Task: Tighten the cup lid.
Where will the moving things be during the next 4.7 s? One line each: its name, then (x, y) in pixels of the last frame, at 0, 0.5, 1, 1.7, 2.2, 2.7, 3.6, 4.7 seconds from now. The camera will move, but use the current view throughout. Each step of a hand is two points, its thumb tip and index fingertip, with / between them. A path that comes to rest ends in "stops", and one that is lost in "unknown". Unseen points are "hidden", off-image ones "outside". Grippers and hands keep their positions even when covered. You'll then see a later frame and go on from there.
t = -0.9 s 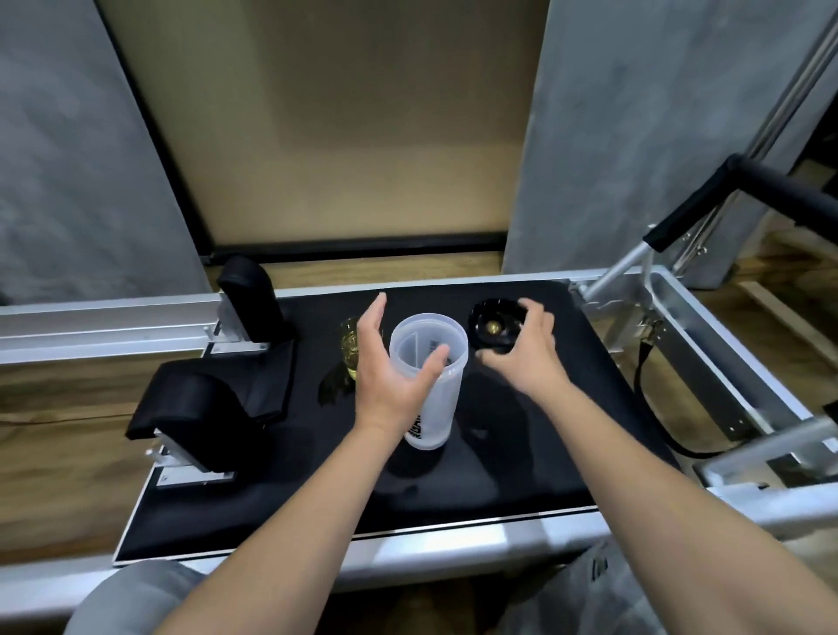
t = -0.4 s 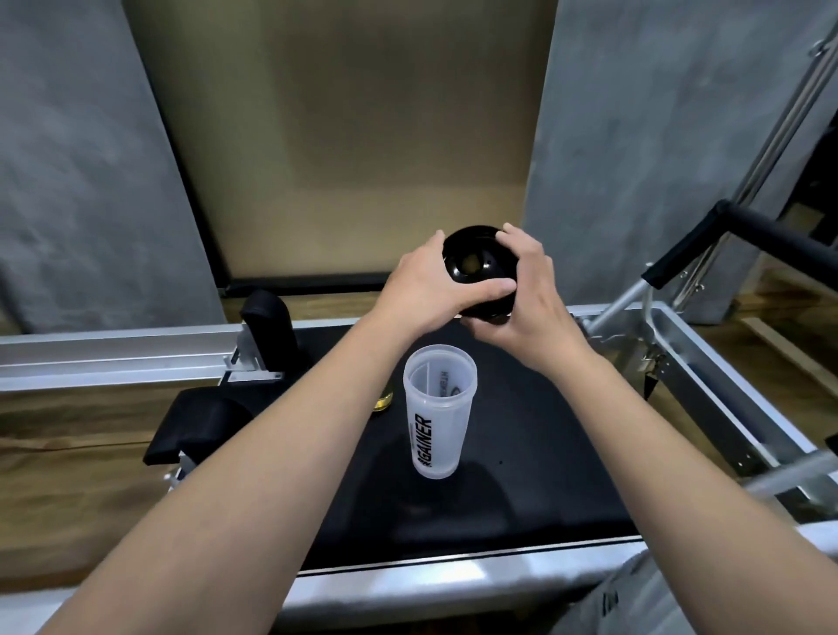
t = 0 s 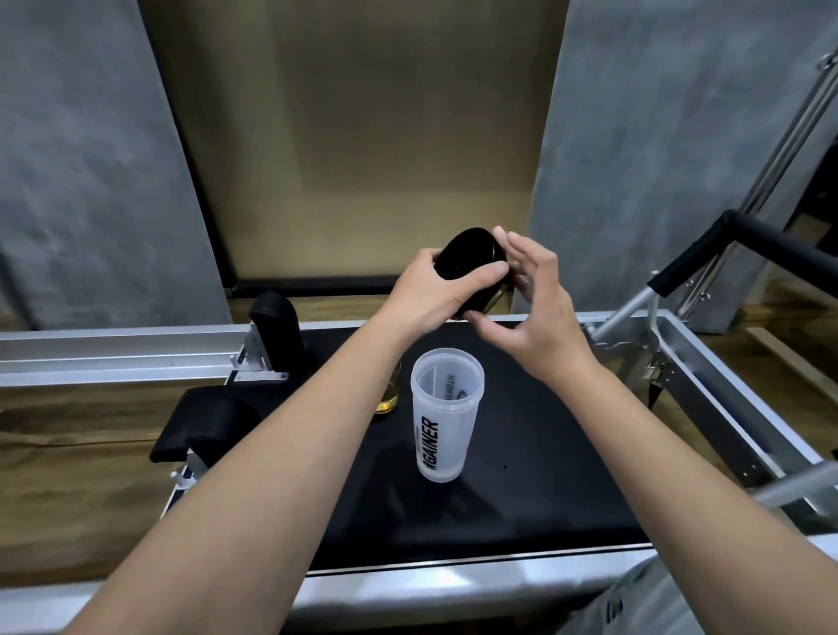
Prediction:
black and gold shaker lid: (471, 268) (474, 285) (440, 368) stops
translucent plastic shaker cup: (445, 416) (445, 416) (445, 428) stops
left hand: (505, 269)/(456, 258) (444, 258)/(475, 298) (442, 432)/(417, 371) (444, 392)/(433, 381) (465, 419)/(433, 386) (469, 423)/(432, 382) (467, 423)/(441, 381) (442, 374)/(447, 376)
right hand: (470, 319)/(506, 236) (445, 330)/(467, 251) (424, 408)/(422, 341) (397, 393)/(446, 339) (416, 400)/(416, 344) (404, 388)/(432, 353) (422, 406)/(429, 355) (407, 387)/(443, 317)

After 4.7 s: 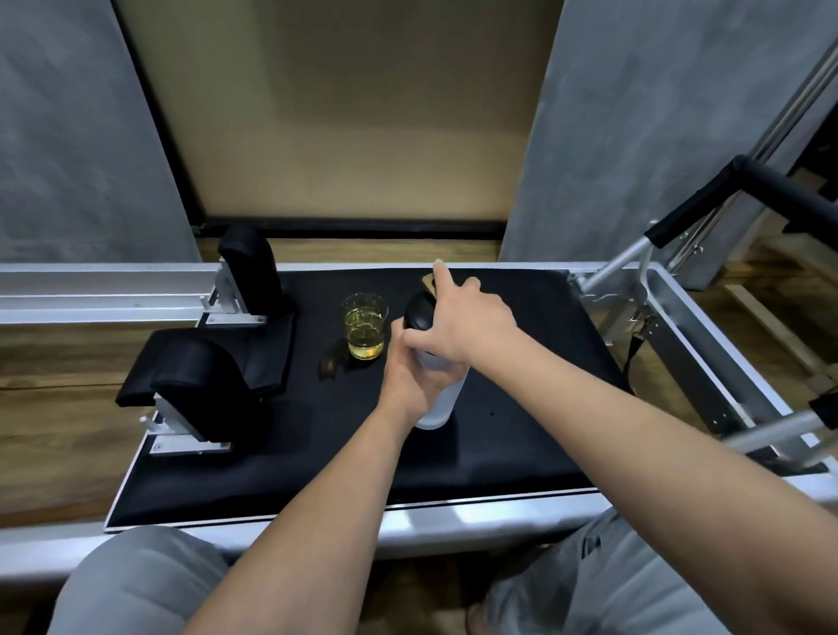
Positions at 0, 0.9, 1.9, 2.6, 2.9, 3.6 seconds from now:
black and gold shaker lid: (436, 317) (442, 315) (435, 320) (436, 319) (437, 320) (455, 304)
translucent plastic shaker cup: (437, 380) (440, 380) (437, 381) (437, 381) (439, 382) (450, 365)
left hand: (436, 318)/(440, 321) (426, 315)/(448, 325) (416, 315)/(442, 325) (408, 318)/(435, 325) (410, 316)/(439, 322) (467, 338)/(419, 289)
right hand: (397, 330)/(437, 257) (411, 337)/(434, 297) (408, 352)/(419, 289) (406, 349)/(423, 297) (407, 348)/(423, 294) (421, 322)/(440, 264)

